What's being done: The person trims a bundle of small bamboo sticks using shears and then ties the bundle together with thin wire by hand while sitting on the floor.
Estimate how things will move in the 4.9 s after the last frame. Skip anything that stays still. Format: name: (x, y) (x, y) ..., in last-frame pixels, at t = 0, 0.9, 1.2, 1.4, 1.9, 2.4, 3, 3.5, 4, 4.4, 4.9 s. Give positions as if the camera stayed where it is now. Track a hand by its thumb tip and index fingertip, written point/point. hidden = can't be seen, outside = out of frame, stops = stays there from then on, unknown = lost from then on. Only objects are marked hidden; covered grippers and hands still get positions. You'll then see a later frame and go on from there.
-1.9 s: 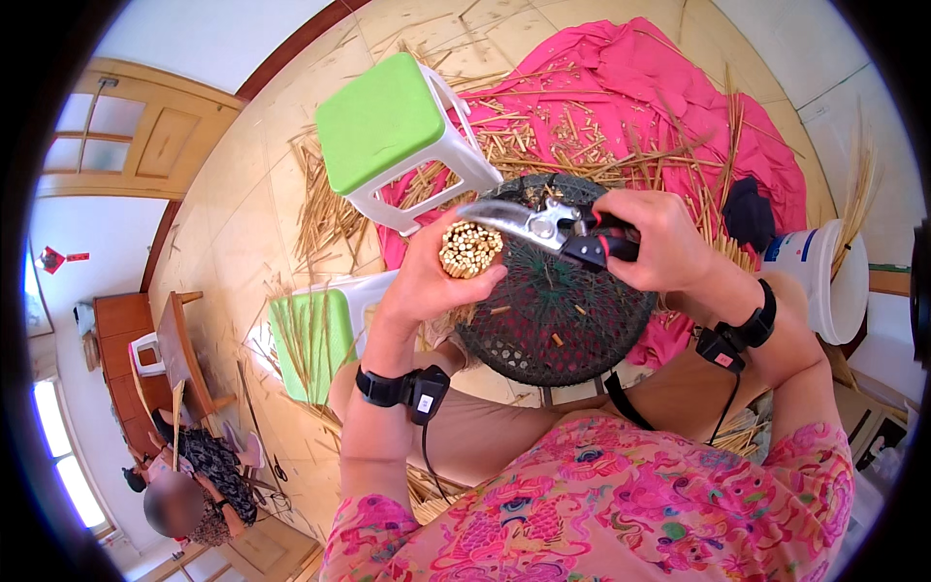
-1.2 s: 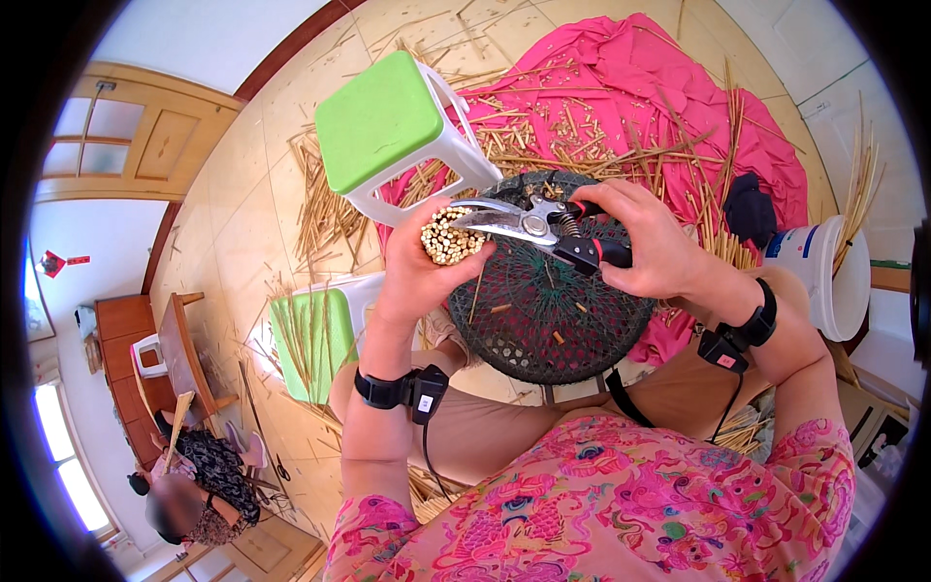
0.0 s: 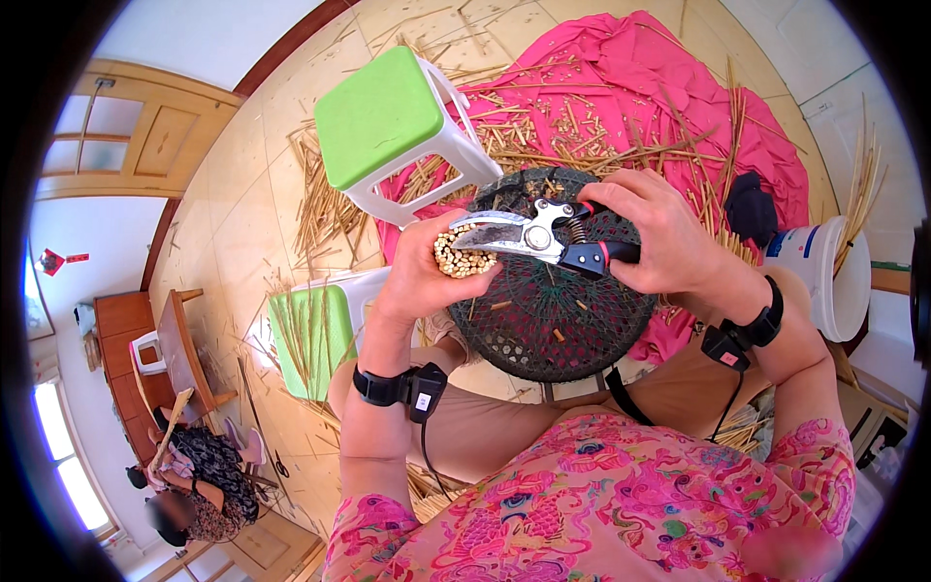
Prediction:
pruning shears with black and red handles: (550, 237) (561, 200) (550, 223) (546, 234) (546, 239) (559, 207) (549, 233) (553, 207) (542, 213) stops
bundle of thin bamboo sticks: (464, 253) (450, 234) (458, 247) (466, 254) (471, 256) (459, 239) (461, 252) (447, 238) (452, 263) stops
left hand: (498, 272)/(494, 233) (491, 251)/(467, 213) (491, 253)/(475, 219) (499, 264)/(489, 224) (505, 273)/(498, 237) (491, 261)/(477, 208) (493, 257)/(482, 229) (470, 225)/(447, 185) (479, 220)/(455, 186) (481, 216)/(440, 185) (477, 212)/(439, 185)
right hand: (617, 254)/(589, 195) (616, 236)/(595, 173) (613, 246)/(588, 184) (614, 247)/(587, 186) (614, 252)/(593, 211) (615, 230)/(597, 171) (614, 241)/(589, 184) (616, 221)/(600, 157) (608, 229)/(590, 166) (606, 227)/(586, 166) (601, 232)/(583, 179)

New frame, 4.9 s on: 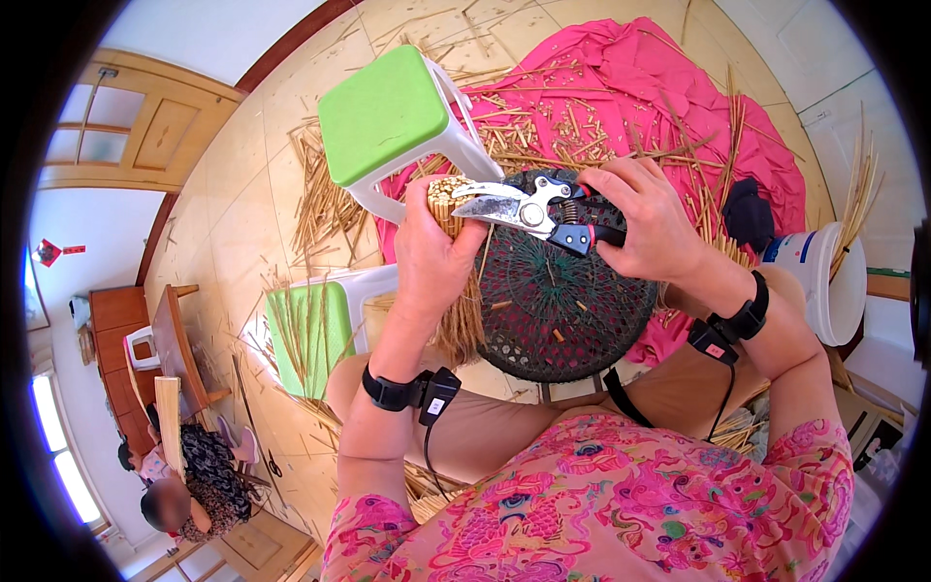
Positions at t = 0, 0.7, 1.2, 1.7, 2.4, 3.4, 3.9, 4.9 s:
pruning shears with black and red handles: (544, 212) (542, 215) (585, 146) (572, 143) (384, 114) (372, 119) stops
bundle of thin bamboo sticks: (460, 258) (466, 264) (473, 270) (437, 279) (353, 289) (379, 248) (504, 300) (469, 275)
thin white wire: hidden hidden (489, 310) (483, 367) hidden (454, 253) (570, 255) (441, 227)
left hand: (484, 210)/(446, 182) (489, 213)/(461, 187) (492, 219)/(463, 173) (332, 189)/(407, 166) (358, 287)/(362, 226) (239, 278)/(262, 230) (344, 376)/(382, 330) (456, 333)/(517, 315)
right hand: (605, 232)/(590, 179) (602, 235)/(586, 200) (608, 215)/(587, 187) (589, 194)/(570, 180) (422, 131)/(420, 97) (481, 338)/(471, 322) (550, 268)/(515, 249) (485, 256)/(463, 254)

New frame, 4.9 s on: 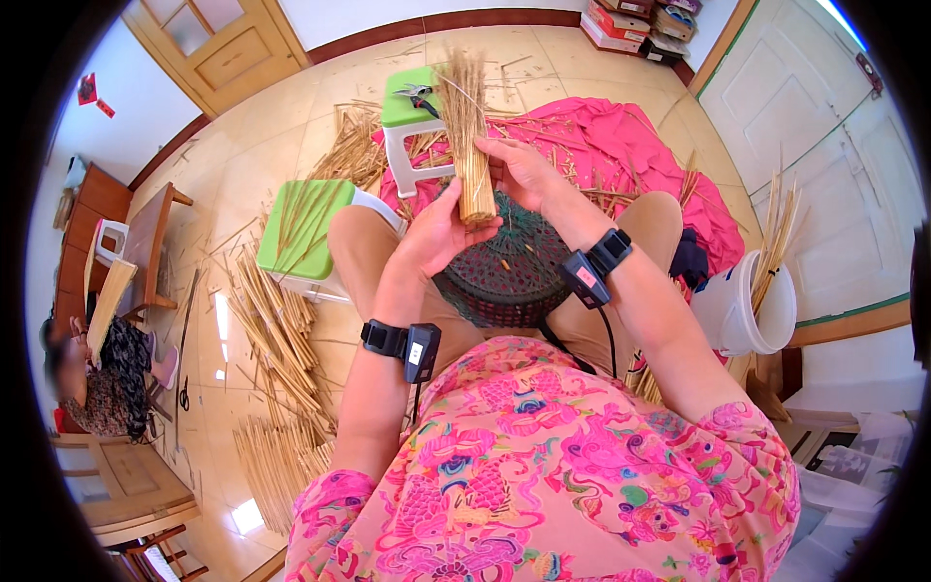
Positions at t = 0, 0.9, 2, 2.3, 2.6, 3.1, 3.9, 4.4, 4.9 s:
bundle of thin bamboo sticks: (468, 145) (472, 159) (499, 259) (493, 256) (482, 225) (489, 170) (388, 208) (414, 190) (467, 168)
thin white wire: (468, 105) (485, 101) (517, 185) (516, 177) (547, 147) (629, 127) (508, 154) (518, 138) (491, 154)
left hand: (448, 174)/(487, 187) (481, 225)/(478, 234) (478, 305)/(474, 327) (457, 287)/(471, 305) (445, 269)/(457, 277) (439, 228)/(424, 190) (335, 179)/(356, 139) (342, 146)/(385, 118) (418, 100)/(457, 95)
right hand: (482, 134)/(466, 143) (506, 154)/(490, 155) (539, 185)/(540, 184) (538, 186)/(540, 185) (567, 127)/(567, 130) (671, 83)/(669, 87) (668, 112)/(663, 114) (618, 131)/(619, 134) (503, 185)/(503, 184)

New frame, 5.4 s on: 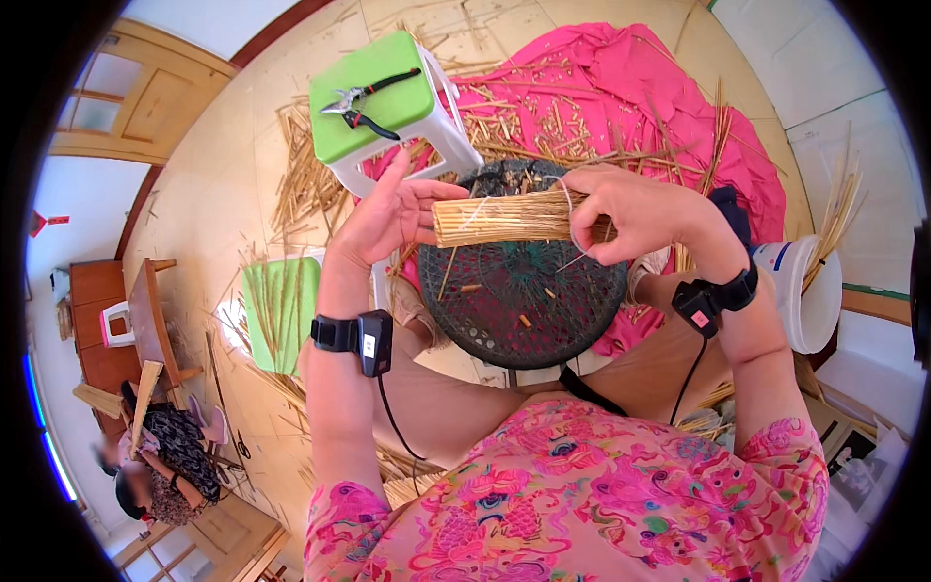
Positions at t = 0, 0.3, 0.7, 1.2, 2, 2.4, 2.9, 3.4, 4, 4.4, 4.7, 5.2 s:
bundle of thin bamboo sticks: (535, 217) (551, 233) (569, 192) (533, 215) (524, 117) (547, 133) (484, 127) (433, 119) (516, 128) (542, 140) (536, 153) (495, 156)
thin white wire: (567, 207) (583, 222) (670, 92) (717, 152) (537, 168) (545, 182) (598, 166) (609, 111) (523, 193) (551, 222) (548, 223) (491, 208)
left hand: (404, 148)/(469, 194) (493, 204)/(515, 258) (504, 228)/(523, 241) (464, 248)/(468, 209) (454, 168)/(498, 165) (480, 184)/(550, 214) (424, 174)/(493, 181) (386, 171)/(450, 161) (442, 167)/(514, 183) (483, 180)/(510, 192) (492, 191)/(456, 139) (465, 175)/(445, 128)
right hand: (598, 256)/(602, 249) (611, 264)/(614, 258) (756, 68)/(744, 55) (792, 80)/(788, 79) (575, 154)/(570, 156) (576, 149)/(569, 150) (721, 92)/(709, 84) (843, 116)/(839, 111) (570, 154)/(561, 157) (548, 167)/(542, 171) (557, 148)/(552, 155) (543, 189)/(535, 192)

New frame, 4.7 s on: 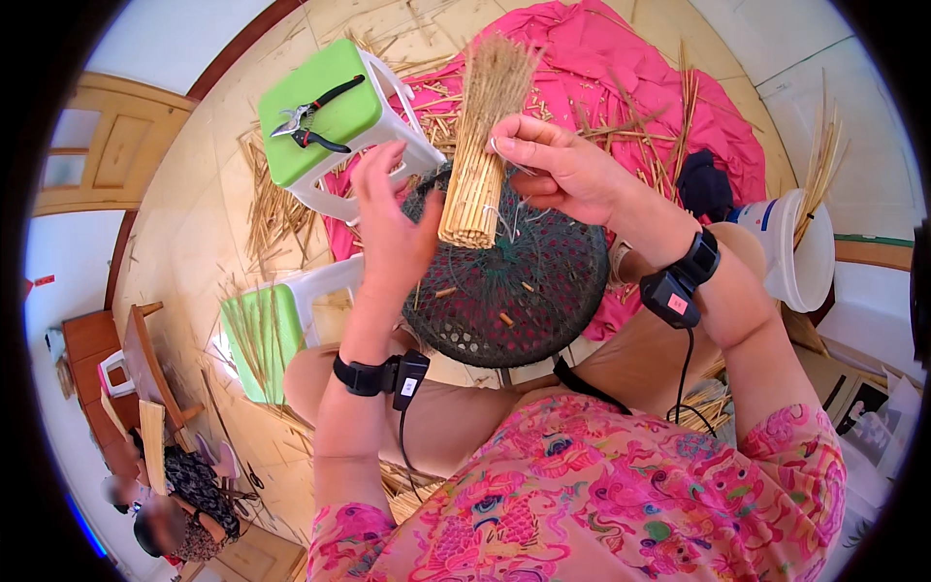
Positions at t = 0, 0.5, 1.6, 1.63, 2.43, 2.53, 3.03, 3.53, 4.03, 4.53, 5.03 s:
bundle of thin bamboo sticks: (483, 148) (439, 159) (348, 193) (352, 192) (492, 119) (495, 121) (465, 153) (431, 166) (443, 145) (457, 150) (454, 147)
thin white wire: (506, 221) (441, 216) (587, 79) (547, 65) (527, 94) (527, 89) (528, 140) (555, 136) (462, 226) (449, 255) (452, 253)
left hand: (447, 195)/(400, 146) (408, 185)/(384, 138) (285, 166)/(278, 147) (290, 166)/(282, 146) (458, 229)/(435, 161) (411, 185)/(449, 168) (427, 192)/(468, 219) (381, 212)/(407, 229) (381, 182)/(435, 202) (403, 184)/(455, 219) (399, 183)/(448, 206)
right hand: (505, 139)/(501, 147) (495, 186)/(487, 191) (770, 48)/(764, 37) (772, 45)/(768, 37) (492, 149)/(489, 157) (490, 159)/(490, 163) (579, 70)/(573, 70) (765, 36)/(754, 27) (509, 263)/(507, 262) (479, 266)/(482, 265) (476, 262)/(482, 266)

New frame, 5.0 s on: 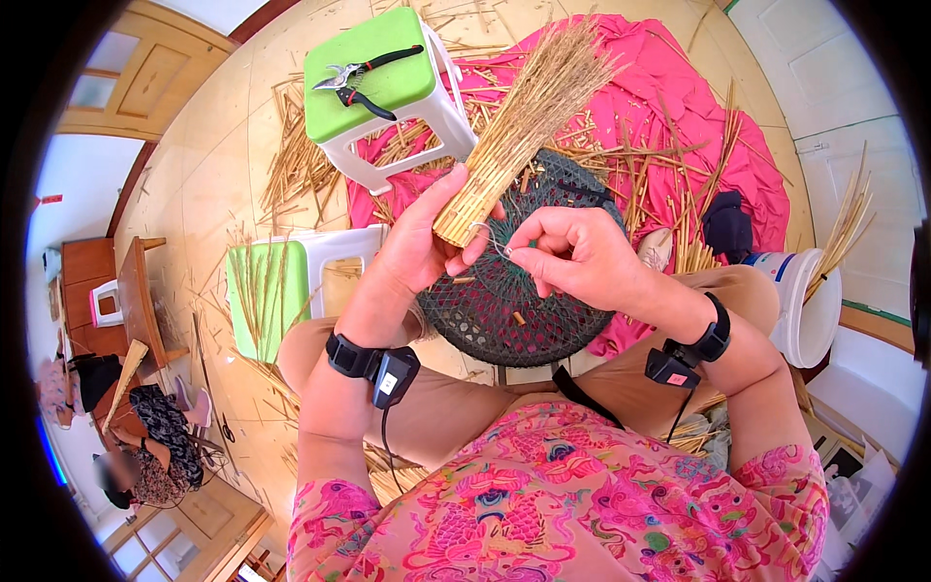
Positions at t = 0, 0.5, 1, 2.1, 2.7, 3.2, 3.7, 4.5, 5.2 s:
bundle of thin bamboo sticks: (515, 137) (514, 137) (464, 72) (490, 181) (505, 167) (511, 162) (488, 136) (465, 223) (519, 224)
thin white wire: (495, 243) (490, 242) (516, 210) (506, 310) (507, 231) (510, 227) (499, 226) (477, 308) (514, 307)
left hand: (453, 161)/(496, 195) (458, 163)/(499, 205) (446, 134)/(498, 138) (414, 339)/(442, 308) (453, 455)/(443, 468) (446, 445)/(449, 450) (502, 467)/(506, 455) (452, 466)/(453, 465) (236, 380)/(247, 362)
right hand: (517, 257)/(522, 262) (522, 259)/(530, 256) (550, 177)/(546, 183) (521, 191)/(475, 161) (506, 132)/(475, 126) (511, 120)/(488, 127) (477, 98)/(457, 104) (468, 198)/(445, 180) (529, 219)/(517, 198)

